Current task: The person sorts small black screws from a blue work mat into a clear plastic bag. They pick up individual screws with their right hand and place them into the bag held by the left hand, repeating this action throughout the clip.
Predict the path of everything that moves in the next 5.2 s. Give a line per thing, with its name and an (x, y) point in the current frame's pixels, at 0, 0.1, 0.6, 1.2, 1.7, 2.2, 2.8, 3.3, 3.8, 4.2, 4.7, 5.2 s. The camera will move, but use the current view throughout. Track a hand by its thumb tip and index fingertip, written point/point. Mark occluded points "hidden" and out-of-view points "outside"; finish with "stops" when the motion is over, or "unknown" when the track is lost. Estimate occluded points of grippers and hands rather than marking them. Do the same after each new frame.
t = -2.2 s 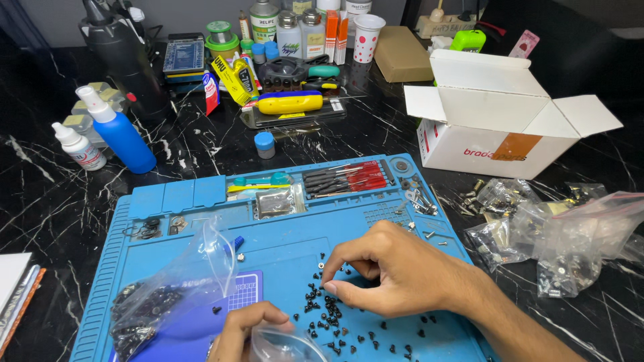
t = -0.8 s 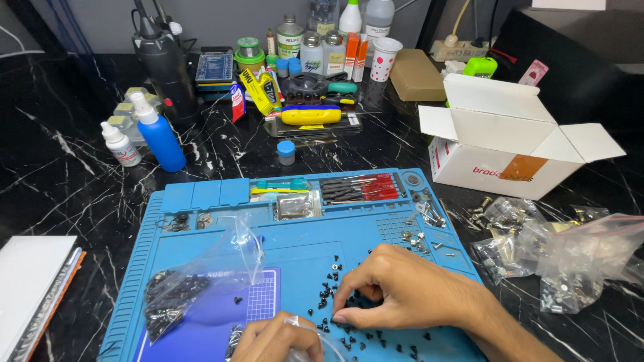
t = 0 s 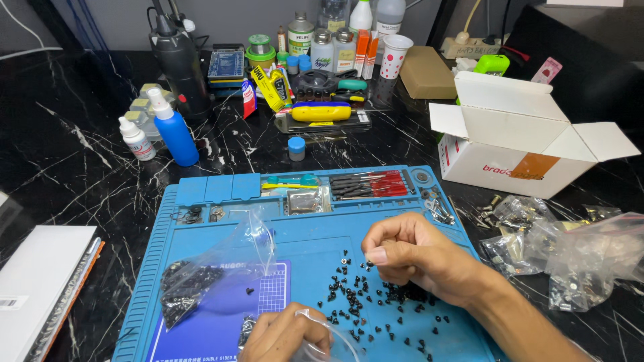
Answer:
clear zip bag with barcode label: (324, 344) (325, 346) (328, 356) outside outside outside outside outside outside outside stops
small black screw: (368, 263) (369, 264) (376, 270) (337, 329) hidden hidden hidden hidden hidden hidden hidden hidden
small black screw: hidden hidden hidden hidden hidden (360, 308) (371, 298) outside (396, 321) (398, 323) (396, 334) (390, 350)
left hand: (345, 335)/(329, 358) (340, 361)/(330, 359) outside/(329, 345) outside/(323, 348) (326, 356)/outside outside outside/(323, 335) outside/(335, 329) outside/(331, 286) outside/(336, 294) outside/(342, 299) outside/(343, 305)
right hand: (371, 256)/(378, 266) (371, 257)/(379, 267) (378, 266)/(384, 273) (344, 331)/(344, 331) (368, 302)/(362, 306) (366, 308)/(365, 310) (371, 299)/(371, 297) outside (403, 327)/(406, 328) (398, 333)/(406, 322) (394, 342)/(398, 332) (388, 359)/(401, 352)

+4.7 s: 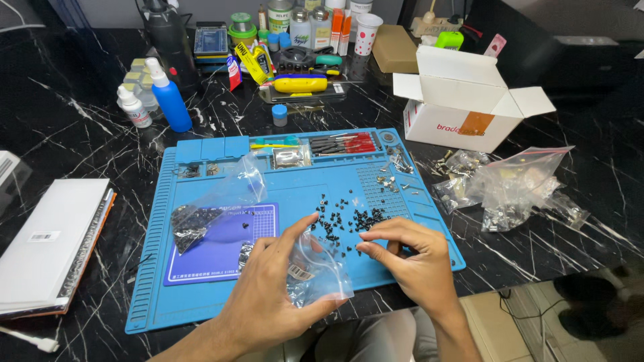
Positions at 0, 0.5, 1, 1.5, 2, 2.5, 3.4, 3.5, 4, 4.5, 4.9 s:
clear zip bag with barcode label: (317, 271) (317, 272) (319, 272) (318, 273) (318, 274) (319, 278) (317, 262) (317, 256) (318, 261) (317, 259) (318, 264)
small black screw: (360, 240) (356, 251) (358, 253) (366, 259) (363, 258) (321, 259) hidden hidden hidden hidden hidden
left hand: (342, 302)/(319, 217) (340, 302)/(320, 220) (341, 300)/(320, 221) (339, 301)/(320, 222) (338, 301)/(321, 222) (337, 306)/(322, 222) (328, 276)/(319, 224) (326, 270)/(318, 222) (332, 276)/(317, 222) (325, 274)/(315, 221) (334, 281)/(316, 225)
right hand: (359, 246)/(362, 238) (355, 257)/(364, 252) (357, 258)/(369, 257) (352, 266)/(369, 261) (352, 266)/(366, 257) (327, 265)/(319, 253) (341, 206)/(337, 207) (342, 200)/(336, 200) (326, 208)/(326, 204) (344, 188)/(346, 185) (338, 195)/(338, 191)

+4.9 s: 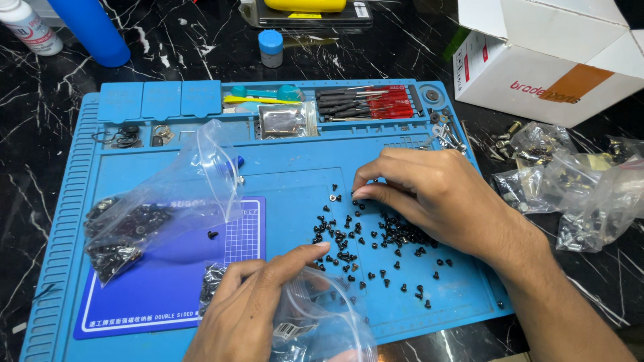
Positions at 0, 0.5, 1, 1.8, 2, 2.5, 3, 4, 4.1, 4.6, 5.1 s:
small black screw: (353, 195) (367, 177) (378, 181) stops
left hand: outside/(321, 239) outside/(321, 238) outside/(318, 238) (345, 346)/(316, 239) (347, 352)/(317, 239) (349, 359)/(317, 239) (350, 360)/(319, 240) (354, 353)/(323, 243) stops
right hand: (358, 196)/(358, 188) (374, 178)/(375, 172) (392, 169)/(392, 162) (401, 215)/(393, 198) (400, 221)/(390, 208) (406, 238)/(397, 236) (381, 233)/(378, 228) (383, 239)/(379, 238) (381, 267)/(375, 263) (384, 238)/(375, 227) (390, 245)/(386, 244)

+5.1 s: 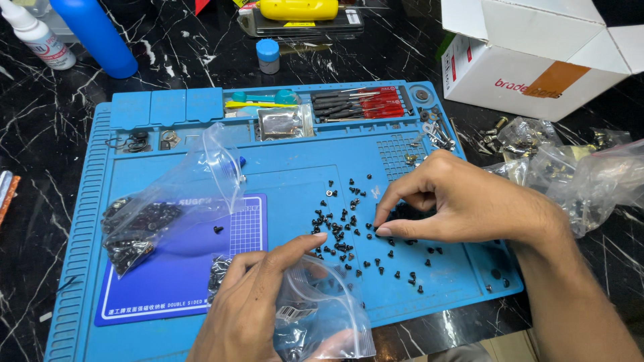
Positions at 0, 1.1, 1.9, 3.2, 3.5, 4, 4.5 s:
small black screw: hidden hidden hidden (377, 240) (384, 257) hidden hidden
left hand: (352, 335)/(320, 234) (355, 336)/(322, 236) (351, 333)/(321, 236) (349, 335)/(319, 237) (349, 337)/(321, 237) (349, 337)/(320, 243) (324, 344)/(320, 255)
right hand: (381, 236)/(378, 236) (371, 227)/(385, 240) (346, 263)/(335, 252) (381, 245)/(371, 239) (388, 255)/(377, 254) (350, 276)/(327, 255) (436, 219)/(426, 211)

